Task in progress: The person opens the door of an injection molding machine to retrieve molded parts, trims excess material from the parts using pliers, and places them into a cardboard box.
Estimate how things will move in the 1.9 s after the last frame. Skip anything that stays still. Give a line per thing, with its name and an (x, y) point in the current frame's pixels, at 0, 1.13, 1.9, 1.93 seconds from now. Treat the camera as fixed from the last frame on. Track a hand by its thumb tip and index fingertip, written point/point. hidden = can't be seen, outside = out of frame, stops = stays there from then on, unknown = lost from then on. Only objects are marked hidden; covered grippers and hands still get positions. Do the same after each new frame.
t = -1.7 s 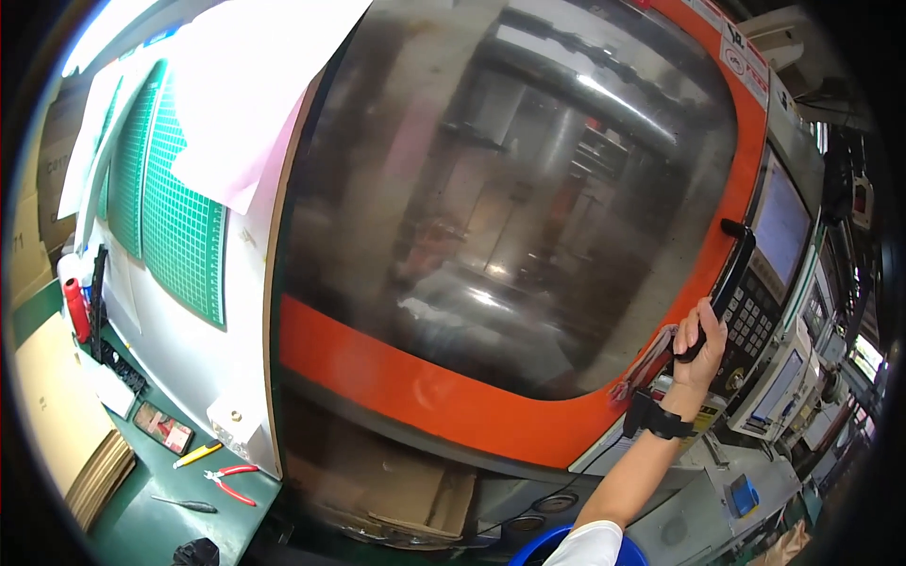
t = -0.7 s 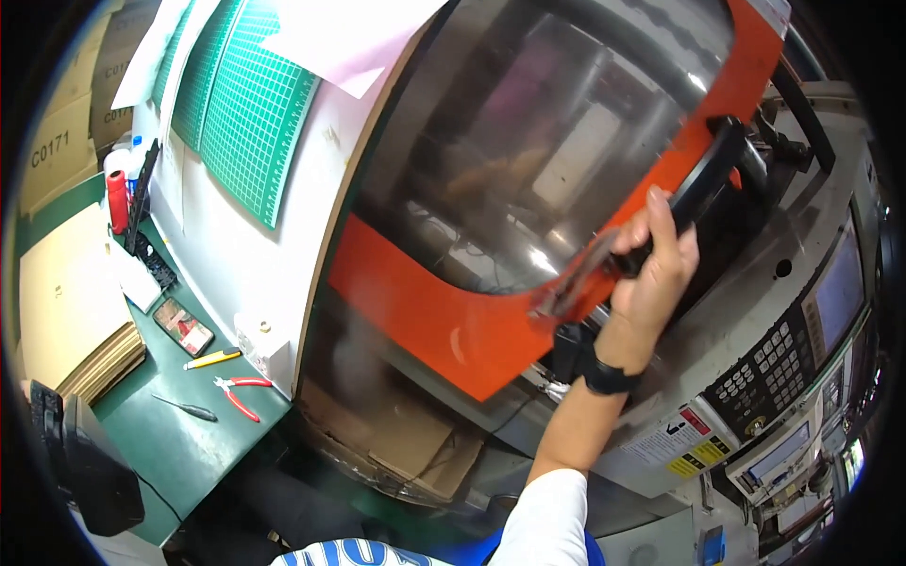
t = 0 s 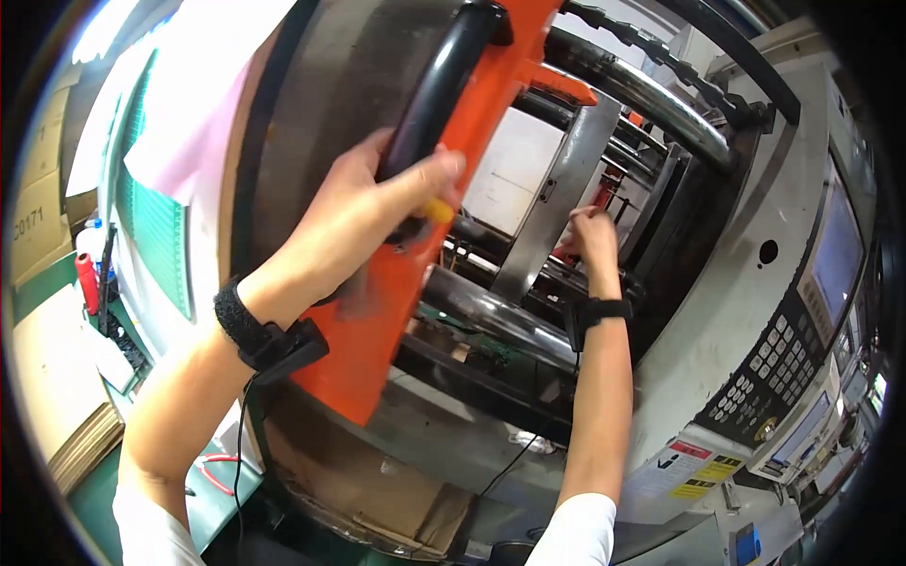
orange sliding machine door with window: (375, 177) (361, 154) (357, 206) (357, 200)
left hand: (440, 162)/(419, 153) (399, 144)/(385, 152) (406, 152)/(389, 151) (411, 153)/(394, 150)
right hand: (564, 210)/(562, 217) (583, 226)/(587, 227) (646, 476)/(654, 454) (625, 457)/(630, 432)

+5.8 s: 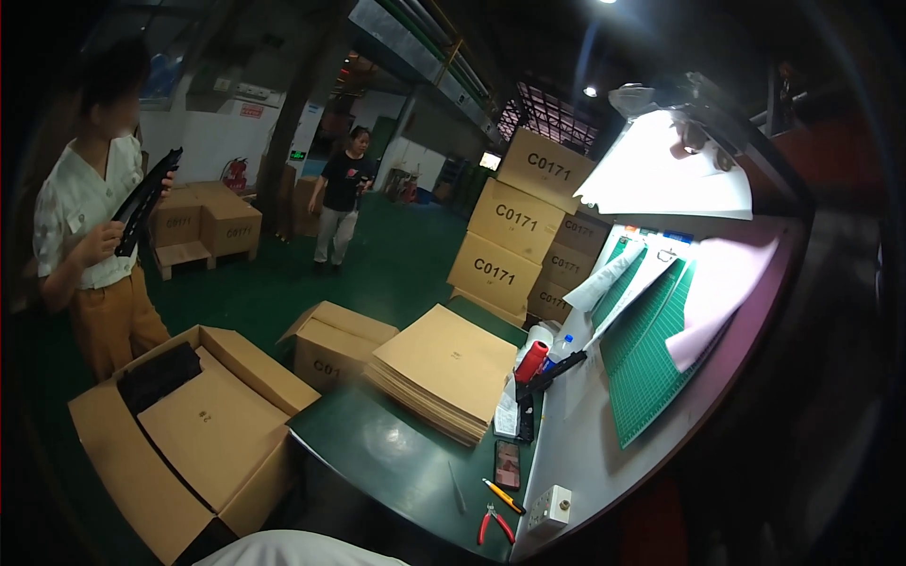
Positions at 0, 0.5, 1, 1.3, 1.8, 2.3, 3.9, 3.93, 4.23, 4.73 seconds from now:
long black perforated plastic part: hidden hidden hidden (565, 507) (433, 482) (423, 483) (388, 496) (385, 495) (395, 504) (395, 492)
right hand: outside outside outside/(612, 548) (460, 562)/(506, 533) (396, 507)/(431, 500) (422, 503)/(418, 506) (420, 471)/(411, 482) (420, 472)/(411, 482) (427, 483)/(421, 490) (409, 482)/(416, 478)

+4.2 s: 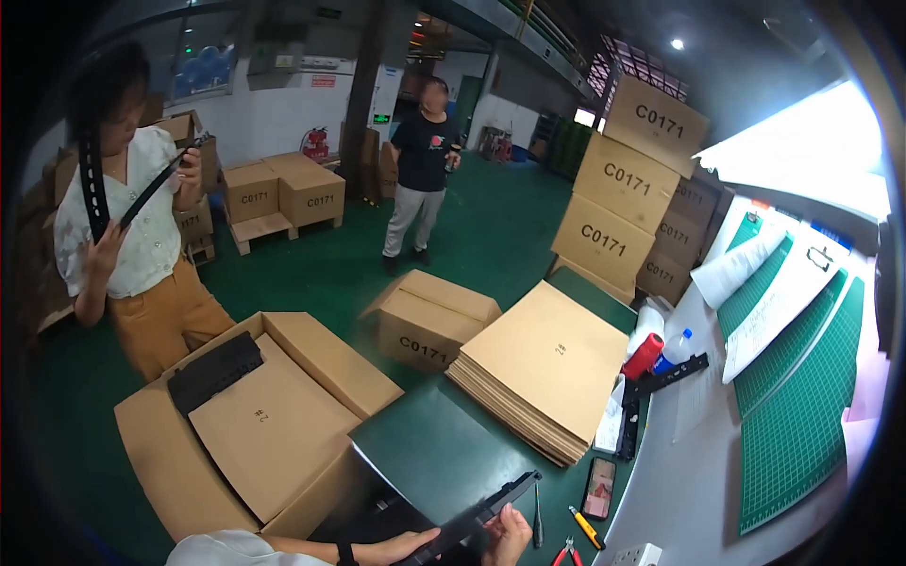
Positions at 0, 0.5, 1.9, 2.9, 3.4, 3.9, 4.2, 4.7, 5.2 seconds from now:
long black perforated plastic part: (464, 526) (467, 511) (462, 502) (466, 493) stops
left hand: (436, 531)/(440, 558) (443, 525)/(447, 546) (431, 512)/(435, 543) (433, 507)/(440, 531) (442, 509)/(445, 535) (445, 507)/(450, 529) (445, 507)/(452, 528) (447, 510)/(451, 523) (445, 511)/(449, 536)
right hand: (506, 506)/(497, 514) (486, 505)/(494, 497) (472, 501)/(471, 496) (466, 500)/(471, 494) (446, 525)/(450, 519) (447, 520)/(457, 514) stops

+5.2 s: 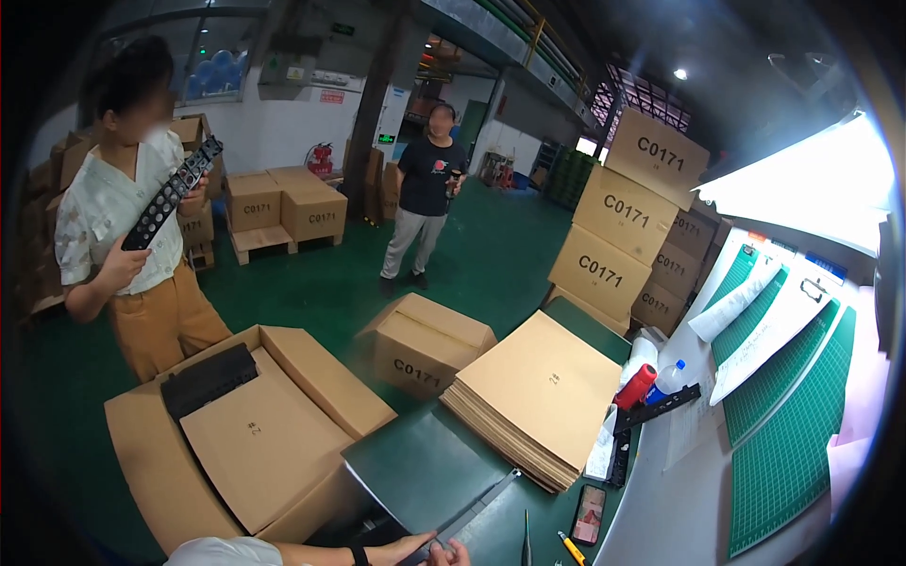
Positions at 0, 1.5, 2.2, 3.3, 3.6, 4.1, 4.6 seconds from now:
long black perforated plastic part: (462, 518) (444, 512) (467, 534) (457, 555) (456, 557) (455, 552) (454, 539)
left hand: (435, 533)/(437, 557) (415, 536)/(422, 558) (418, 537)/(409, 557) (410, 564)/outside outside outside (421, 565)/outside
right hand: (436, 546)/(446, 538) (444, 555)/(442, 548) (503, 547)/(493, 536) (500, 533)/(499, 531) (493, 530)/(494, 530) (491, 524)/(490, 523) outside

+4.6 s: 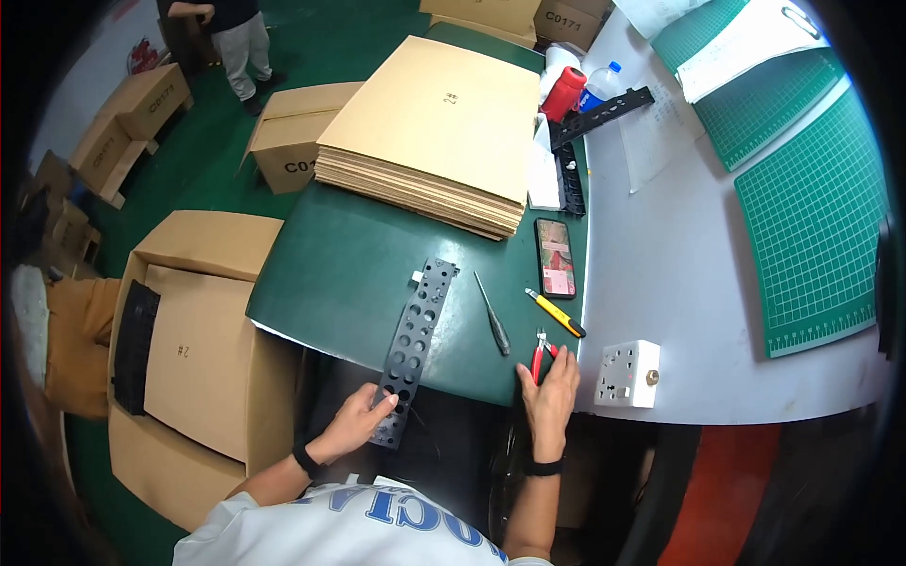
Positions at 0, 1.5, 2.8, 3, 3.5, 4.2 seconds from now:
long black perforated plastic part: (413, 348) (423, 334) stops
red-handled cutting pliers: (544, 354) (429, 412) (464, 406) (515, 390) (541, 371) (543, 361)
left hand: (394, 399)/(388, 405) (410, 388)/(408, 393) (409, 387)/(396, 396) (408, 385)/(393, 397) (405, 378)/(393, 395) (387, 370)/(400, 384)
right hand: (528, 365)/(566, 347) (437, 436)/(436, 398) (461, 418)/(470, 384) (509, 397)/(527, 370) (531, 376)/(556, 355) (530, 365)/(552, 345)

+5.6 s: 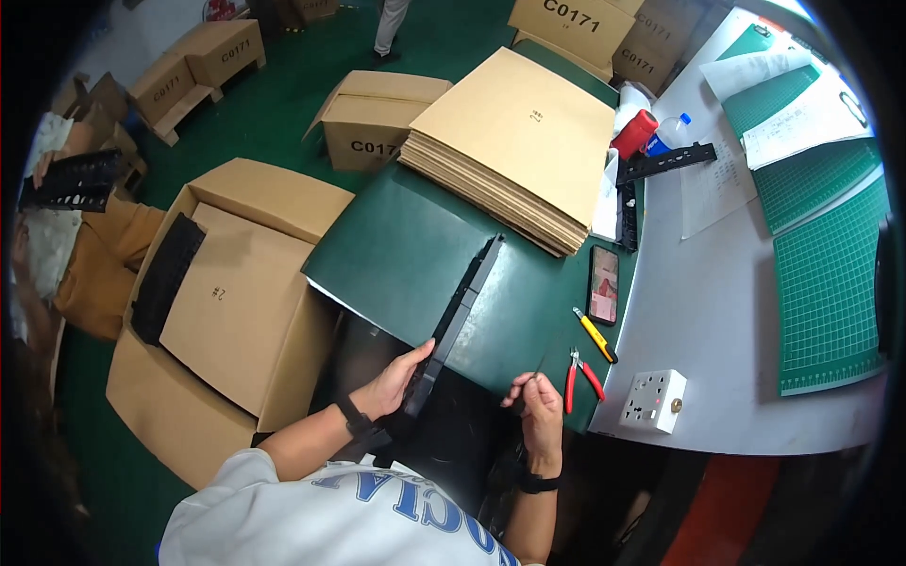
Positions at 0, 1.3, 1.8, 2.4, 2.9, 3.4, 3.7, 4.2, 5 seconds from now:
long black perforated plastic part: (453, 323) (463, 319) (460, 313) (463, 315) (464, 313) (463, 319) (455, 333) (453, 336) (440, 343)
thin gray-handled scraper tool: (535, 379) (436, 419) (463, 368) (465, 364) (490, 325) (496, 325) (514, 314) (498, 328) (487, 343)
left hand: (431, 341)/(443, 359) (444, 325)/(455, 340) (437, 327)/(448, 342) (441, 326)/(449, 344) (442, 327)/(447, 348) (440, 328)/(439, 371) (430, 340)/(428, 382) (425, 346)/(418, 388) (408, 354)/(397, 396)
right hand: (525, 384)/(517, 370) (461, 432)/(436, 415) (483, 386)/(461, 364) (482, 385)/(461, 360) (506, 348)/(487, 319) (507, 346)/(492, 317) (525, 341)/(513, 309) (512, 353)/(499, 324) (498, 364)/(483, 336)

